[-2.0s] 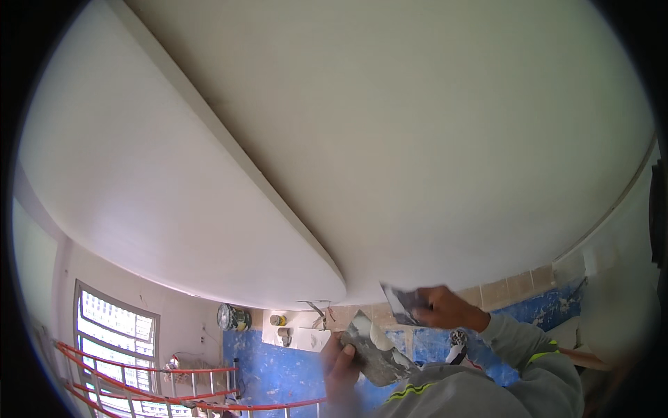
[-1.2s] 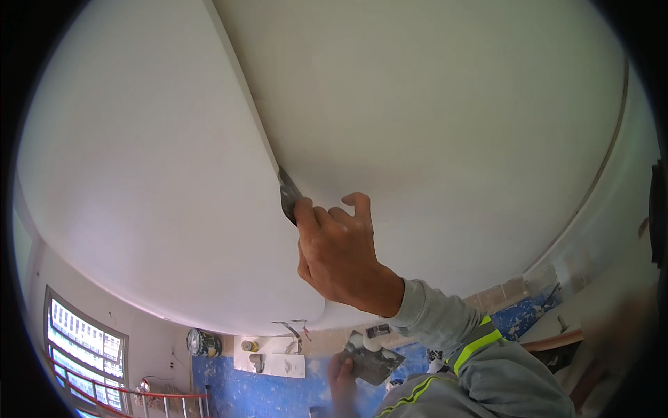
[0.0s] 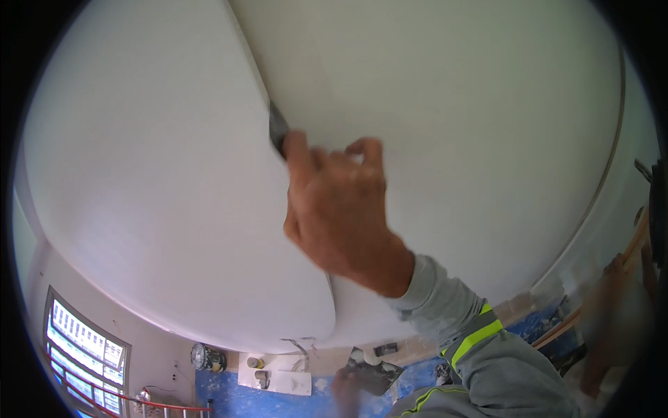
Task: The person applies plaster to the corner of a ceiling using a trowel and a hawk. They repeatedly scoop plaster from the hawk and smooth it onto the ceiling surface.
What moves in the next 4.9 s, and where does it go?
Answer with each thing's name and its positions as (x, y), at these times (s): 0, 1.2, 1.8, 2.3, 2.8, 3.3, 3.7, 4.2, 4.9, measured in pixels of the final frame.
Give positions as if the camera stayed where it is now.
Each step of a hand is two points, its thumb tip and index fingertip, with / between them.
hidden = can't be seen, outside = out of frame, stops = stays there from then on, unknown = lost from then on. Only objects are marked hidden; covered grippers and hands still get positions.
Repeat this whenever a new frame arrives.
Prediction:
metal plastering scraper blade: (279, 130) (384, 373) (379, 382) (339, 391) (365, 380) (417, 359) (390, 317) (344, 244) (328, 243)
wide metal scraper blade (hawk): (374, 372) (345, 397) (349, 393) (320, 384) (346, 393) (331, 385) (347, 405) (362, 400) (364, 396)
left hand: (353, 377)/(355, 373) (338, 404)/(346, 384) (329, 391)/(334, 379) (319, 393)/(313, 382) (327, 393)/(332, 384) (316, 381)/(322, 368) (328, 406)/(331, 395) (344, 399)/(348, 387) (347, 394)/(352, 384)
right hand: (304, 197)/(301, 149) (390, 380)/(384, 372) (387, 385)/(378, 372) (346, 389)/(343, 379) (372, 381)/(365, 369) (418, 356)/(415, 343) (393, 326)/(388, 320) (352, 262)/(345, 251) (338, 262)/(335, 247)

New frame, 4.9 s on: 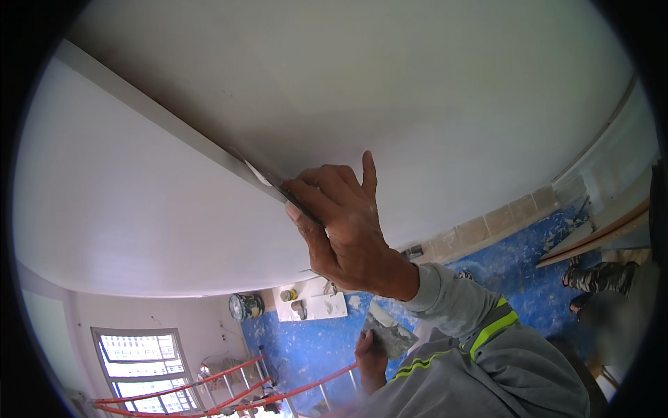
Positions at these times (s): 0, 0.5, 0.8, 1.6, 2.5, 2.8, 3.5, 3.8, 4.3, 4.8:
metal plastering scraper blade: (277, 188) (287, 230) (285, 198) (294, 205) (300, 210) (295, 250) (309, 219) (326, 221) (318, 228) (329, 215)
wide metal scraper blade (hawk): (389, 332) (392, 337) (389, 333) (389, 335) (385, 335) (388, 348) (386, 339) (382, 339) (382, 341) (377, 335)
right hand: (297, 213)/(291, 189) (315, 250)/(302, 213) (307, 224)/(300, 192) (311, 235)/(305, 201) (318, 237)/(314, 202) (315, 265)/(311, 234) (323, 247)/(319, 211) (335, 245)/(334, 218) (325, 254)/(328, 223) (338, 231)/(337, 209)

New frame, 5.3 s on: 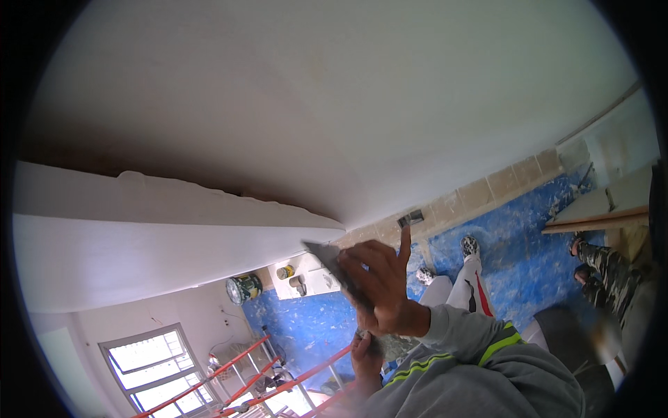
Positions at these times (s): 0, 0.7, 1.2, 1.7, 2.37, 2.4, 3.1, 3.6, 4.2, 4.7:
metal plastering scraper blade: (335, 268) (323, 282) (401, 284) (414, 243) (340, 259) (329, 256) (261, 237) (365, 274) (198, 206) (362, 368)
wide metal scraper blade (hawk): (391, 346) (387, 352) (376, 311) (368, 329) (361, 320) (361, 321) (370, 318) (369, 313) (376, 308) (364, 315)
left hand: (367, 337)/(368, 321) (365, 341)/(365, 324) (360, 318)/(364, 300) (339, 345)/(334, 315) (342, 333)/(335, 317) (343, 333)/(337, 317) (351, 328)/(346, 315) (352, 326)/(348, 312) (357, 320)/(353, 306) (353, 325)/(350, 312)
right hand: (348, 290)/(343, 254) (335, 311)/(335, 269) (409, 291)/(398, 280) (418, 250)/(414, 240) (354, 286)/(343, 241) (345, 287)/(334, 241) (292, 291)/(275, 233) (382, 305)/(369, 265) (259, 281)/(236, 217) (369, 381)/(349, 362)

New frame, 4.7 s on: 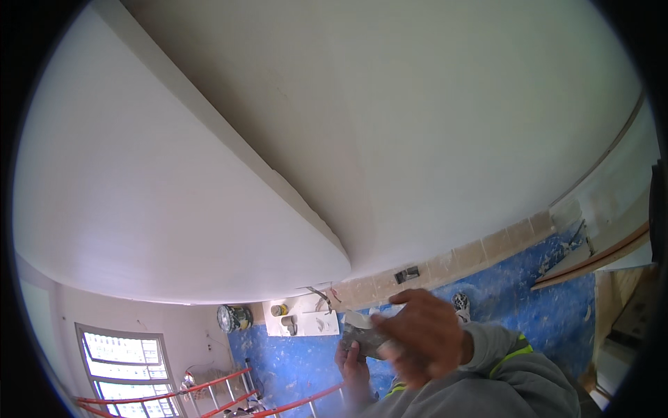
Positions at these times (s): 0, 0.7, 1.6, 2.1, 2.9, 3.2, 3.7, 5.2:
metal plastering scraper blade: (381, 319) (369, 248) (358, 249) (339, 237) (314, 216) (287, 204) (250, 181) (336, 350)
wide metal scraper blade (hawk): (363, 335) (370, 343) (373, 342) (378, 341) (384, 336) (384, 333) (386, 333) (283, 380)
left hand: (353, 343)/(351, 332) (351, 351)/(349, 339) (354, 349)/(353, 339) (357, 349)/(357, 337) (361, 343)/(361, 333) (362, 342)/(361, 331) (363, 340)/(364, 328) (283, 393)/(277, 384)
right hand: (382, 337)/(375, 307) (377, 256)/(374, 250) (371, 257)/(366, 253) (363, 249)/(356, 241) (339, 222)/(328, 215) (318, 213)/(305, 202) (282, 196)/(273, 187) (335, 347)/(328, 333)

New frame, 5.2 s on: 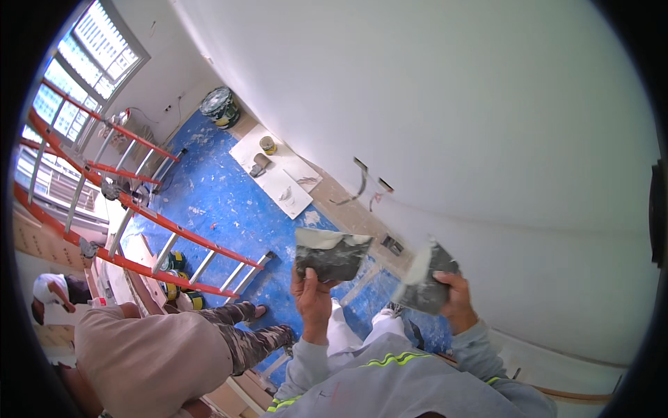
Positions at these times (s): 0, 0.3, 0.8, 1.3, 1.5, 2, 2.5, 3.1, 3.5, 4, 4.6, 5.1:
metal plastering scraper blade: (427, 278) (304, 229) (251, 183) (262, 193) (277, 205) (272, 202) (288, 188) (300, 168) stops
wide metal scraper blade (hawk): (330, 255) (260, 232) (246, 209) (257, 205) (255, 207) (242, 220) (251, 180) (252, 182) (261, 185) (256, 186) (263, 187) (264, 189)
left hand: (311, 269)/(309, 250) (254, 255)/(247, 236) (234, 225)/(235, 207) (246, 205)/(247, 202) (244, 211)/(243, 206) (235, 225)/(235, 216) (244, 186)/(244, 179) (247, 187)/(249, 181) (253, 186)/(255, 180) (248, 187)/(249, 182) (255, 188)/(257, 182) (255, 189)/(256, 184)
right hand: (437, 277)/(432, 257) (311, 227)/(313, 212) (255, 180)/(251, 167) (273, 200)/(261, 192) (285, 210)/(280, 206) (277, 202)/(277, 203) (290, 183)/(289, 179) (304, 169)/(317, 160) (307, 171)/(317, 160) (303, 169)/(312, 159) (309, 173)/(321, 163) (305, 172)/(318, 162)

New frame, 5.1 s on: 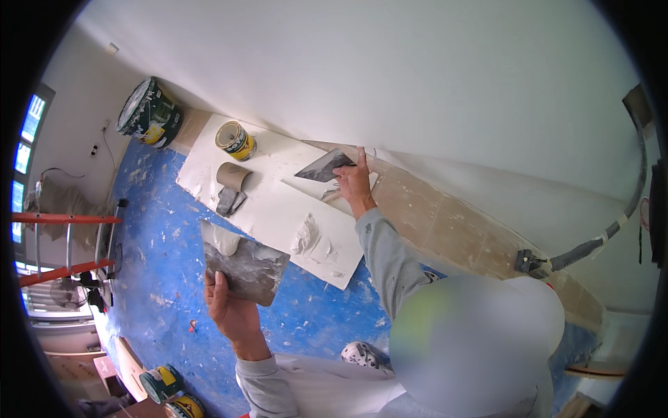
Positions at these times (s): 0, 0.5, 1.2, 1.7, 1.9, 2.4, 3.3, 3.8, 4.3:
metal plastering scraper blade: (325, 167) (326, 165) (315, 216) (357, 189) (365, 176) (364, 164) (359, 176) (339, 193) (304, 223)
wide metal scraper blade (hawk): (243, 263) (249, 258) (267, 231) (249, 252) (236, 252) (244, 247) (246, 249) (264, 254) (266, 252)
left hand: (215, 277)/(214, 257) (222, 269)/(221, 250) (258, 246)/(254, 229) (227, 263)/(227, 252) (207, 268)/(207, 254) (217, 265)/(214, 247) (216, 265)/(216, 251) (236, 259)/(240, 247) (234, 255)/(238, 238)
right hand: (337, 172)/(356, 144) (339, 170)/(347, 145) (320, 220)/(307, 216) (350, 199)/(347, 193) (356, 179)/(350, 177) (354, 164)/(348, 162) (348, 176)/(343, 173) (337, 200)/(334, 195) (315, 232)/(308, 221)

